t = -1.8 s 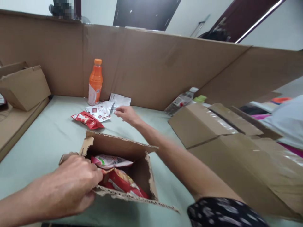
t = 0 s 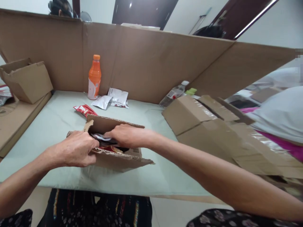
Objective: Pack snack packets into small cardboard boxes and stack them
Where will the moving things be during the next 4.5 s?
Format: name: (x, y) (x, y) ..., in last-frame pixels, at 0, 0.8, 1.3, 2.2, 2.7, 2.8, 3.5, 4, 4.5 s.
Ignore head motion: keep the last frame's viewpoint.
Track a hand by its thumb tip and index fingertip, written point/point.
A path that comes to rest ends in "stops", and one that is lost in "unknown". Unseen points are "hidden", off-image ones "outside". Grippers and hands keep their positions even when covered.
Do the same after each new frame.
small cardboard box: (114, 146) (115, 143) (115, 143) (123, 144) (121, 148) (122, 148) (121, 143) (120, 141) (119, 144)
pink snack packet: (110, 142) (110, 142) (110, 142) (110, 142) (112, 144) (114, 144) (120, 141) (120, 141) hidden
white printed snack packet: (103, 138) (116, 133) stops
left hand: (89, 153)/(85, 157) (90, 151)/(102, 150) (92, 150)/(100, 140) (95, 152)/(107, 131) (96, 153)/(108, 133) (98, 153)/(107, 135) (84, 150)/(92, 120) (90, 148)/(94, 129) (91, 142)/(94, 125)
right hand: (112, 140)/(107, 143) (136, 136)/(135, 143) (131, 148)/(133, 153) (148, 142)/(153, 150) (129, 148)/(131, 153) (135, 147)/(133, 153) (146, 133)/(136, 136) (152, 152)/(143, 147) (151, 139)/(149, 120)

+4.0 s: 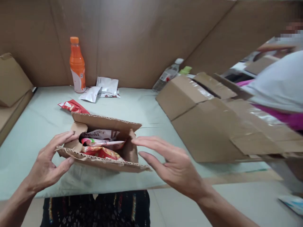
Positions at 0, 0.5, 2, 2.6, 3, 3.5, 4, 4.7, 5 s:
small cardboard box: (104, 144) (104, 146) (166, 94) (166, 99) stops
small cardboard box: (13, 81) (13, 81) (13, 81) (13, 81) (6, 86) (21, 106) (47, 138) (92, 131) (91, 134)
red snack packet: (74, 107) (74, 107) (74, 107) (74, 107) (74, 107) (74, 107) (100, 114) (136, 133) (155, 117)
left hand: (73, 154)/(75, 132) (74, 147)/(74, 127) (105, 146)/(109, 136) (91, 150)/(93, 141) outside unknown
right hand: (142, 151)/(132, 147) (140, 138)/(136, 115) (168, 99)/(172, 92) (97, 132)/(96, 125) (97, 132)/(96, 125) (89, 126)/(89, 113) (104, 110)/(102, 111) (134, 129)/(135, 124) (154, 120)/(159, 122)

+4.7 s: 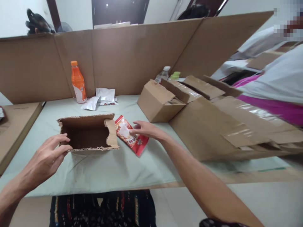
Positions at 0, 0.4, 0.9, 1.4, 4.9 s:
small cardboard box: (89, 134) (85, 137) (81, 141) (84, 138) (94, 141)
red snack packet: (131, 135) (140, 119) (79, 121) hidden (101, 146)
white foil snack packet: (106, 95) (106, 95) (106, 95) (106, 95) (99, 117)
left hand: (62, 152)/(71, 151) (62, 149)/(71, 150) (67, 143)/(71, 146) (75, 147)/(81, 142) (80, 150)/(85, 154)
right hand: (131, 132)/(133, 128) (143, 122)/(148, 123) (92, 123)/(92, 121) (93, 143)/(95, 148) (112, 116)/(118, 125)

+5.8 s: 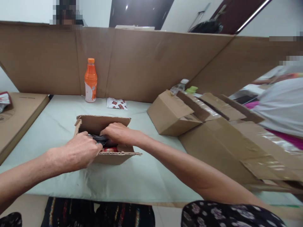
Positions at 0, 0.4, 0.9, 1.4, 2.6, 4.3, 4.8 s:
small cardboard box: (105, 142) (103, 141) (100, 144) (97, 137) (197, 140) (191, 147) (191, 147)
left hand: (90, 151)/(91, 155) (80, 150)/(82, 132) (79, 137)/(81, 127) (78, 142)/(81, 126) (166, 168)/(174, 154) unknown
right hand: (108, 138)/(105, 141) (126, 137)/(119, 136) (118, 151)/(110, 133) (116, 151)/(111, 132) (204, 151)/(219, 142) (144, 173)/(145, 160) (147, 176)/(147, 162)

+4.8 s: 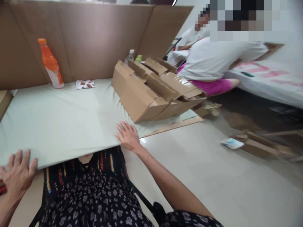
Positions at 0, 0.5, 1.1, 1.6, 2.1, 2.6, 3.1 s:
left hand: (33, 160)/(26, 145) (34, 159)/(28, 150) (35, 162)/(31, 153) (37, 165)/(30, 158) (36, 166)/(29, 160) (36, 165)/(30, 159) (36, 168)/(29, 162)

